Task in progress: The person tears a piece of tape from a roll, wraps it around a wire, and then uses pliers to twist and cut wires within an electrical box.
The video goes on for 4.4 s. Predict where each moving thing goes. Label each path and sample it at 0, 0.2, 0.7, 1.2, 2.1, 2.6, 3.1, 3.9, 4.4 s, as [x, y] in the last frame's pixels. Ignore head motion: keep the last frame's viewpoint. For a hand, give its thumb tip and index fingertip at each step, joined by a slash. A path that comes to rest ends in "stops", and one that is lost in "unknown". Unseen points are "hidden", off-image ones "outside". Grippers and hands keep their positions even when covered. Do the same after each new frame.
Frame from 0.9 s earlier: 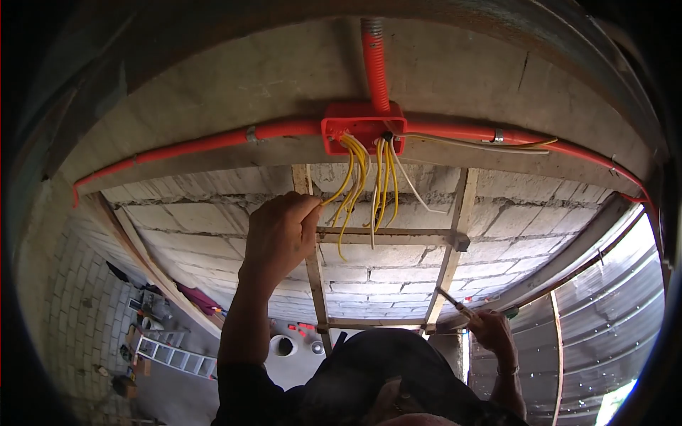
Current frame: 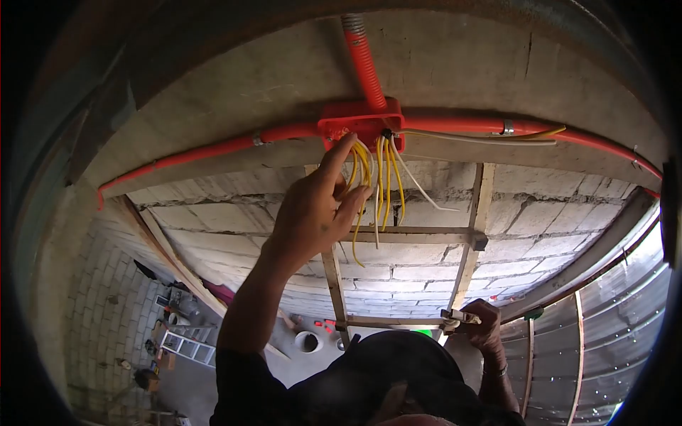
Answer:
pliers with pale handles: [460, 317] [454, 319] [467, 308] [516, 302] [470, 324] [459, 337] [459, 334] [449, 354] [464, 330]
yellow wire: [352, 178] [343, 176] [331, 166] [340, 181] [318, 174] [320, 180] [329, 183] [337, 185] [330, 185]
left hand: [361, 192]/[349, 139] [357, 176]/[350, 127] [350, 170]/[350, 136] [353, 209]/[357, 196] [300, 198]/[326, 161] [289, 183]/[311, 169] [298, 183]/[318, 178] [311, 189]/[332, 179] [300, 191]/[324, 179]
right hand: [460, 320]/[464, 314] [457, 321]/[461, 316] [462, 318]/[461, 309] [515, 299]/[511, 283] [502, 326]/[483, 328] [462, 347]/[454, 349] [442, 357]/[445, 342] [449, 369]/[450, 375] [465, 339]/[459, 339]

